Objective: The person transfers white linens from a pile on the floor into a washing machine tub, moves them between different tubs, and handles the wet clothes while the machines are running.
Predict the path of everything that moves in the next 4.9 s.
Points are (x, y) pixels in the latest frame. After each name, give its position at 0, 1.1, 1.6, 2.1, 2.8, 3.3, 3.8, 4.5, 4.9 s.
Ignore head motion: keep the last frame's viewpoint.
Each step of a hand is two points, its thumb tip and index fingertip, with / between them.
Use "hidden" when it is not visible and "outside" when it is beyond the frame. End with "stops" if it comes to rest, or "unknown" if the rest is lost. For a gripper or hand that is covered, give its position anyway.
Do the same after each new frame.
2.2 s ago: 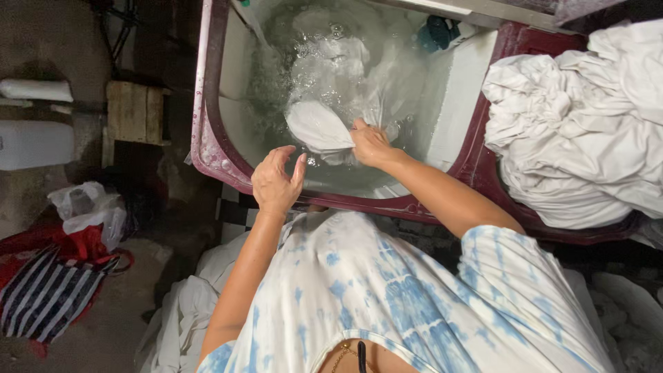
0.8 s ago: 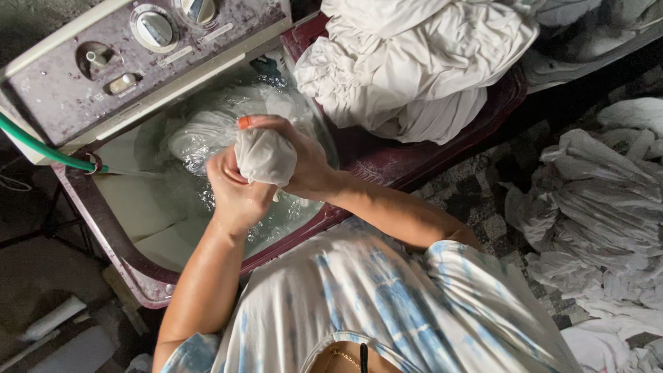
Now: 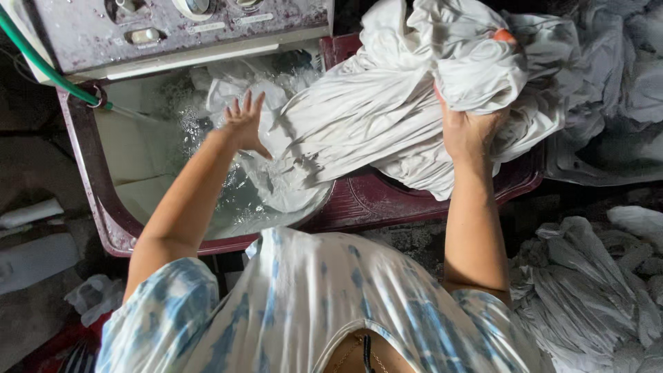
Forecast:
wet white sheet: (368, 114) (272, 127) (399, 119) (373, 105) (318, 117) (393, 101) (406, 95) (363, 99) (341, 99)
left hand: (272, 156)/(262, 90) (262, 127)/(255, 92) (414, 100)/(423, 27) (317, 170)/(300, 135) (248, 170)/(242, 146) (371, 90)/(367, 45) (364, 120)/(349, 43) (294, 160)/(293, 145) (270, 154)/(262, 137)
right hand: (436, 86)/(465, 62) (266, 113)/(289, 67) (575, 40)/(559, 28) (508, 50)/(544, 28) (291, 147)/(280, 136) (412, 99)/(461, 80) (510, 65)/(524, 38) (411, 112)/(410, 97) (289, 127)/(285, 115)

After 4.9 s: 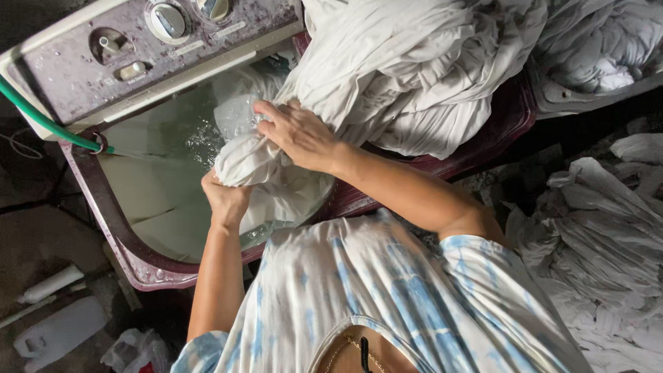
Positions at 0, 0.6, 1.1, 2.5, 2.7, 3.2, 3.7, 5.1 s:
wet white sheet: (316, 98) (335, 85) (324, 99) (341, 95) (343, 92) (336, 97) (340, 95) (408, 61)
left hand: (258, 164)/(246, 150) (333, 108)/(301, 53) (249, 116)/(272, 126) (312, 155)/(271, 82) (319, 144)/(284, 86) (306, 133)/(286, 122) (296, 119)/(299, 112) (333, 119)/(322, 100)
right hand: (271, 135)/(264, 124) (346, 55)/(370, 32) (376, 86)/(392, 61) (386, 89)/(384, 66) (384, 92)/(385, 69) (371, 93)/(374, 73) (365, 94)/(377, 72) (499, 1)/outside

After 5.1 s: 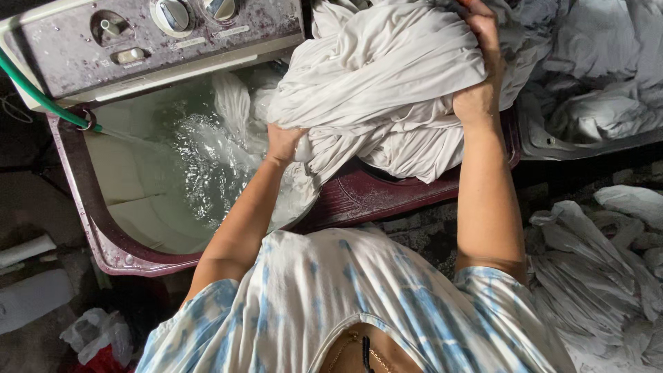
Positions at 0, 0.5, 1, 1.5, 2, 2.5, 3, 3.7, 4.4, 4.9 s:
wet white sheet: (373, 83) (384, 78) (413, 71) (381, 79) (367, 82) (368, 85) (347, 102) (332, 102) (289, 97) (303, 97)
left hand: (310, 128)/(302, 108) (304, 125)/(298, 111) (351, 123)/(348, 96) (352, 126)/(328, 100) (243, 164)/(231, 149) (232, 188)/(221, 177) (258, 202)/(240, 145) (263, 147)/(266, 135) (254, 151)/(241, 87) (296, 143)/(284, 114)
right hand: (460, 39)/(457, 13) (448, 53)/(465, 35) (557, 28)/(578, 7) (476, 68)/(514, 26) (310, 93)/(302, 70) (285, 147)/(274, 113) (275, 166)/(270, 165) (308, 152)/(279, 137) (254, 123)/(278, 75) (228, 125)/(246, 83)

